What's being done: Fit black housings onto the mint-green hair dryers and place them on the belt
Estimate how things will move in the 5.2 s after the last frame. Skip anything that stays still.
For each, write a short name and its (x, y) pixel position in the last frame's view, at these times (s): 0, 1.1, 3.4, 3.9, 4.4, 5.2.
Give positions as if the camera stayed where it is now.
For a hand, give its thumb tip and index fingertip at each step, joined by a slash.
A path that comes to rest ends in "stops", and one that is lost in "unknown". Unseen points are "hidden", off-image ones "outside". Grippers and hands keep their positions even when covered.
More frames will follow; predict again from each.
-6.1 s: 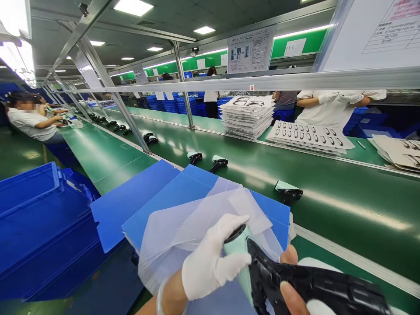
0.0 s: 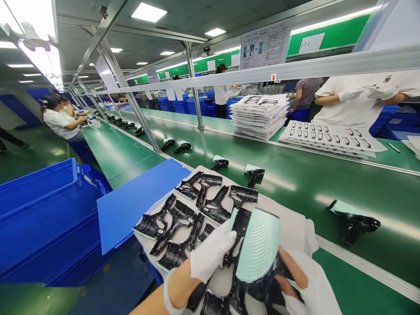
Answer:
mint-green and black housing half: hidden (274, 266) hidden outside outside outside
black housing half with mint-green outside: hidden (265, 239) (285, 277) (284, 278) (285, 286) (266, 306)

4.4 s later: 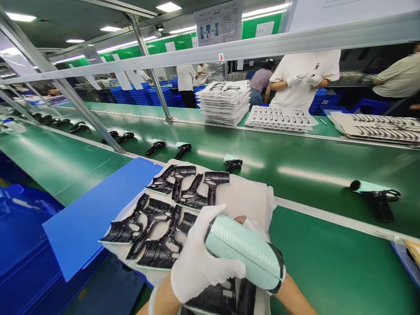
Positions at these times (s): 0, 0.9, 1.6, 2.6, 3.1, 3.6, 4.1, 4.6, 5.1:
mint-green and black housing half: (244, 256) (232, 256) (216, 255) (267, 163) (214, 155) stops
black housing half with mint-green outside: (249, 240) (235, 259) (225, 252) hidden hidden hidden hidden hidden hidden
black housing half with mint-green outside: (192, 194) (192, 194) (192, 194) (185, 192) (158, 201) (198, 216) (196, 232) (208, 239) (220, 209)
mint-green and black housing half: (215, 180) (215, 180) (215, 180) (215, 180) (225, 184) (217, 230) (219, 230) (214, 241) (225, 220)
left hand: (248, 275)/(224, 208) (254, 300)/(229, 209) (223, 224)/(229, 211) (173, 192)/(176, 199) (151, 196)/(145, 186) (197, 219)/(201, 203) (192, 233)/(215, 198) (242, 292)/(226, 228) (222, 246)/(208, 202)
right hand: (234, 227)/(232, 229) (257, 206)/(257, 194) (264, 230)/(257, 225) (243, 168)/(246, 163) (233, 197)/(229, 194) (240, 231)/(237, 214) (230, 235)/(226, 217) unknown

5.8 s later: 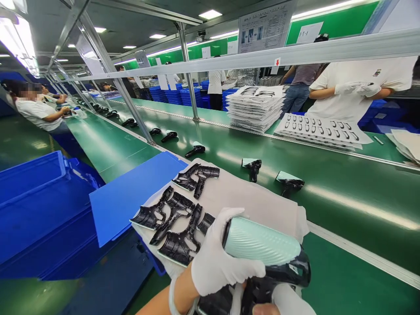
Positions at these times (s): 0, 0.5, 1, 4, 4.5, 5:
black housing half with mint-green outside: (264, 232) (271, 244) (271, 255) hidden hidden hidden
mint-green and black housing half: (264, 249) (271, 265) (271, 275) (273, 170) stops
black housing half with mint-green outside: (186, 179) (186, 179) (186, 179) (179, 172) (159, 181) (216, 213)
mint-green and black housing half: (207, 173) (207, 173) (207, 173) (207, 173) (224, 178) (247, 232)
left hand: (266, 276)/(242, 212) (246, 243)/(245, 216) (267, 291)/(248, 220) (171, 173)/(172, 179) (156, 181)/(149, 173) (215, 222)/(216, 203)

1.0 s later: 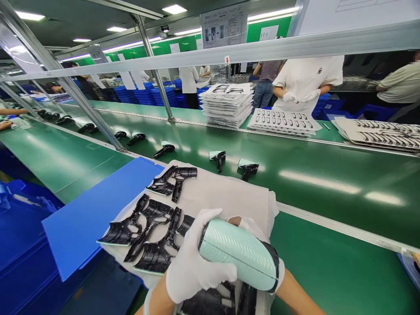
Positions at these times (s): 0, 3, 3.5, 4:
mint-green and black housing half: (236, 260) (236, 162) stops
black housing half with mint-green outside: (162, 182) (151, 177) (129, 191) (190, 213)
mint-green and black housing half: (184, 174) (184, 174) (200, 176) (222, 224)
left hand: (233, 275)/(219, 213) (142, 180)/(144, 185) (121, 191)/(114, 183) (189, 222)/(190, 202)
right hand: (231, 233)/(231, 239) (197, 180)/(192, 174) (208, 184)/(202, 187) (237, 223)/(232, 207)

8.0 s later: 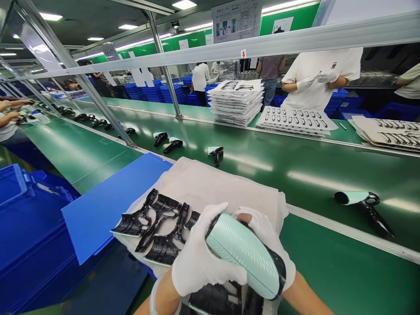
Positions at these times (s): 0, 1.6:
black housing half with mint-green outside: (249, 245) (225, 239)
mint-green and black housing half: (241, 261) (242, 239)
left hand: (249, 283)/(227, 205) (212, 203)/(225, 197)
right hand: (243, 221)/(237, 228) (269, 212)/(256, 209)

